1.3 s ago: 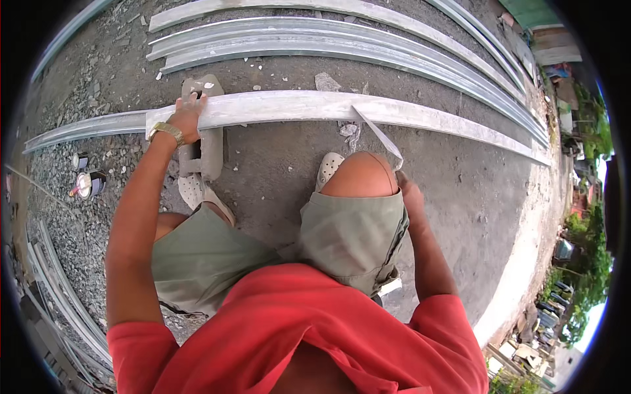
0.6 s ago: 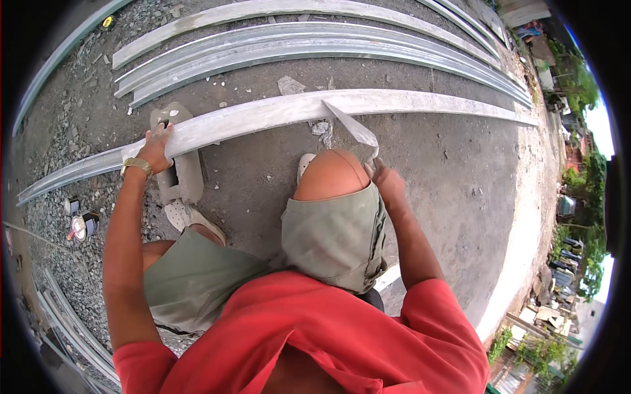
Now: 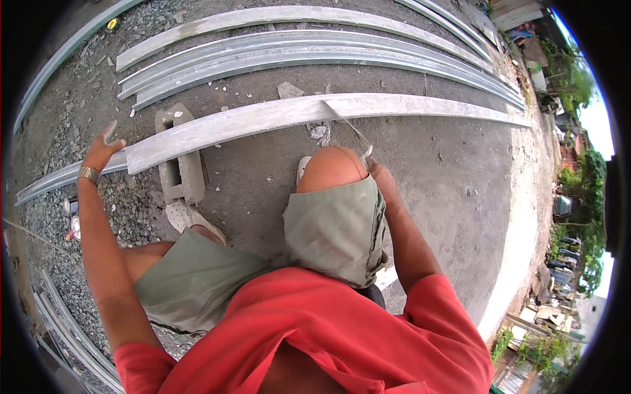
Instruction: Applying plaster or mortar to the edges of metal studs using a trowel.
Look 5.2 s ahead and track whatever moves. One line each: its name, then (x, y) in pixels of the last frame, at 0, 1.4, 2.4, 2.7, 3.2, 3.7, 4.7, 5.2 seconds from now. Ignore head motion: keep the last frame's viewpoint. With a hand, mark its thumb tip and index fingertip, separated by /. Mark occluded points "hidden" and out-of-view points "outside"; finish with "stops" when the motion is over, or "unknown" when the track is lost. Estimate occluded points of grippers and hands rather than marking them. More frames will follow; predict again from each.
pointed metal trowel: (357, 133) (389, 135) (365, 137) (352, 136) (394, 137) (413, 134) (403, 133) (392, 133)
left hand: (122, 145)/(114, 124) (105, 165)/(99, 151) (130, 167)/(121, 148) (182, 169)/(176, 130) (180, 173)/(182, 129) (181, 173)/(182, 128) unknown
right hand: (363, 162)/(372, 162) (383, 161)/(390, 162) (367, 168)/(375, 167) (359, 164)/(367, 163) (382, 161)/(390, 163) (403, 154)/(408, 158) (394, 156)/(400, 162) (389, 160)/(396, 163)

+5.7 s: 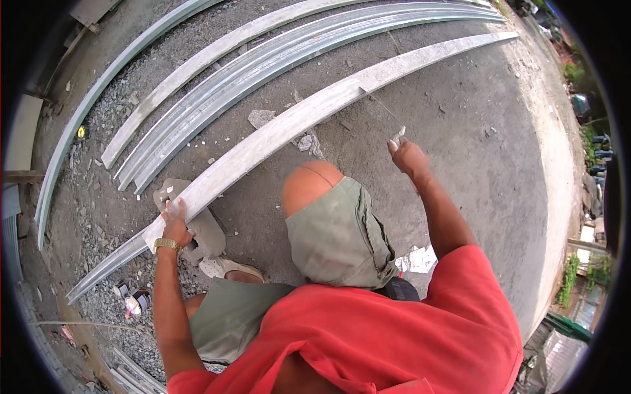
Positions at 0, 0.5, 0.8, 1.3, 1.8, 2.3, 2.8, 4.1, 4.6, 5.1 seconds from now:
pointed metal trowel: (391, 118) (366, 131) (408, 97) (364, 150) (391, 117) (379, 148) (398, 138) (387, 78) (342, 91) (388, 77)
long whitish metal stud: (297, 118) (297, 118) (297, 118) (303, 120) (306, 120) (303, 122) (307, 106) (296, 119) stops
left hand: (193, 236)/(178, 199) (191, 237)/(176, 199) (190, 226)/(176, 192) (229, 178)/(215, 171) (230, 183)/(213, 169) (235, 190)/(214, 172) (222, 180)/(210, 164) (138, 259)/(129, 253) (139, 258)/(133, 254) (143, 258)/(135, 251)
right hand: (387, 146)/(396, 149) (377, 156)/(387, 155) (407, 120)/(413, 128) (368, 180)/(378, 180) (384, 142)/(391, 147) (363, 177)/(370, 176) (378, 163)/(380, 165) (374, 96)/(381, 103) (341, 113)/(350, 119) (374, 92)/(378, 104)

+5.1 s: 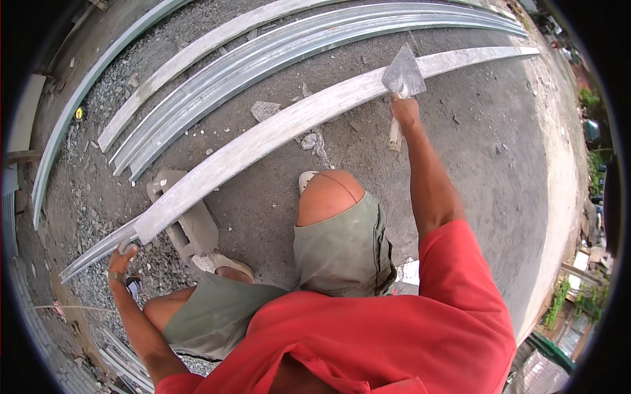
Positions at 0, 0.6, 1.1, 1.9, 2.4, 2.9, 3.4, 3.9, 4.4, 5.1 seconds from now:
pointed metal trowel: (403, 83) (357, 81) (373, 80) (374, 80) (387, 78) (405, 88) (399, 77) (318, 97) (302, 83) (339, 143)
left hand: (134, 250)/(127, 241) (136, 251)/(128, 244) (136, 246)/(126, 243) (134, 247)/(126, 241) (136, 245)/(129, 241) (138, 237)/(132, 232) (139, 224)/(132, 208) (150, 214)/(140, 200) (152, 221)/(142, 200) (126, 251)/(113, 226)
right hand: (387, 97)/(388, 109) (357, 112)/(366, 115) (359, 109)/(369, 112) (365, 110)/(377, 113) (372, 110)/(382, 114) (389, 107)/(394, 113) (387, 99)/(393, 106) (331, 126)/(339, 126) (322, 104)/(336, 101) (355, 160)/(368, 160)

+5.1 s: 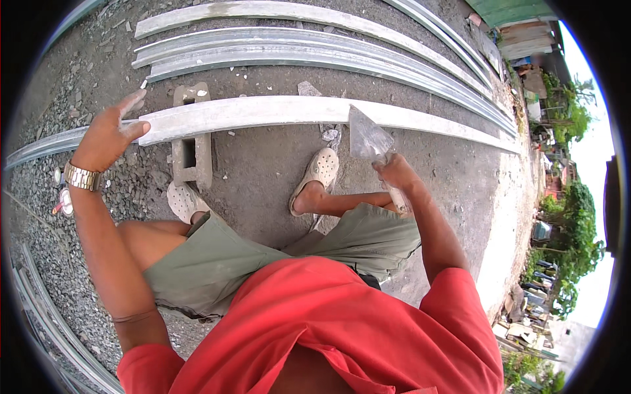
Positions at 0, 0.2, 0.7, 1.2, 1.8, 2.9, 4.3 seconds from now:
pointed metal trowel: (372, 145) (394, 138) (377, 122) (421, 161) (406, 139) (422, 146) (381, 134)
long whitish metal stud: (321, 109) (321, 109) (323, 109) (324, 118) (322, 123) (312, 122) (312, 122)
left hand: (143, 128)/(142, 93) (135, 133)/(133, 98) (225, 125)/(220, 97) (251, 132)/(236, 101) (250, 138)/(237, 108) (117, 147)/(112, 115) (134, 145)/(124, 131)
right hand: (380, 162)/(386, 167) (389, 157)/(394, 163) (391, 156)/(388, 161) (401, 186)/(406, 185) (390, 160)/(392, 169) (411, 161)/(407, 176) (384, 167)/(390, 166)

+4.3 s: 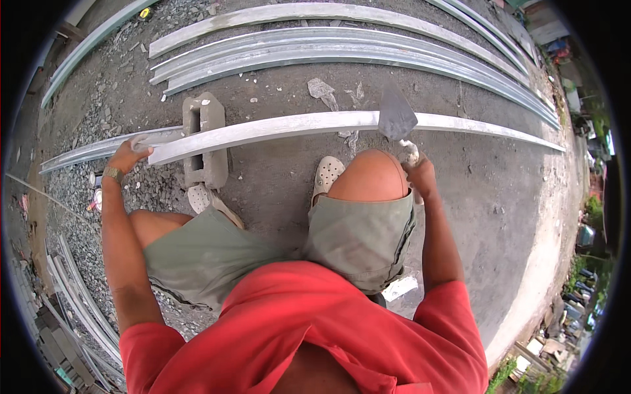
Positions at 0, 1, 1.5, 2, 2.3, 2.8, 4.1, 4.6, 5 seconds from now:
pointed metal trowel: (398, 126) (423, 134) (399, 77) (315, 129) (348, 121) (210, 139) (239, 141) (320, 127) (221, 149)
left hand: (152, 150)/(146, 138) (128, 164)/(126, 158) (141, 142)/(135, 130) (123, 153)/(121, 138) (122, 164)/(117, 147) (131, 166)/(127, 150) (138, 165)/(132, 150) (131, 164)/(125, 148) (131, 173)/(127, 160)
right hand: (403, 162)/(410, 161) (416, 174)/(420, 177) (416, 119)/(423, 127) (338, 169)/(351, 174) (358, 161)/(368, 161) (245, 164)/(261, 148) (271, 171)/(284, 160) (333, 169)/(346, 160) (259, 171)/(273, 162)

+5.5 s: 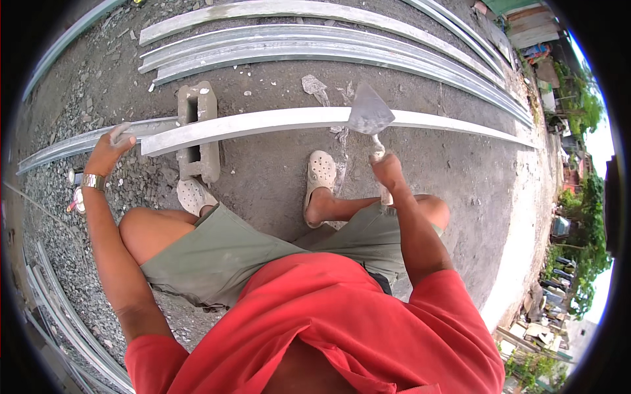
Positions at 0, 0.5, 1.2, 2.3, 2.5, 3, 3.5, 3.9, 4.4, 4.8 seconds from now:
pointed metal trowel: (372, 119) (424, 87) (428, 145) (366, 102) (278, 105) (223, 98) (345, 30) (442, 169) (372, 156) (426, 169)
long whitish metal stud: (324, 116) (332, 118) (325, 117) (321, 112) (321, 112) (321, 112) (321, 112) (330, 118) (326, 128) (335, 128)
left hand: (135, 137)/(128, 123) (237, 143)/(235, 121) (234, 134)/(236, 122) (224, 147)/(223, 105) (98, 102)/(85, 101) (90, 132)/(78, 122) (204, 111)/(198, 69) (259, 134)/(254, 111) (261, 142)/(258, 123) (263, 146)/(265, 117)
right hand: (372, 157)/(378, 160) (403, 127)/(397, 129) (417, 173)/(418, 176) (389, 128)/(396, 125) (313, 131)/(325, 132) (238, 126)/(255, 125) (362, 62)/(364, 75) (435, 190)/(434, 195) (379, 185)/(384, 186) (422, 184)/(421, 189)

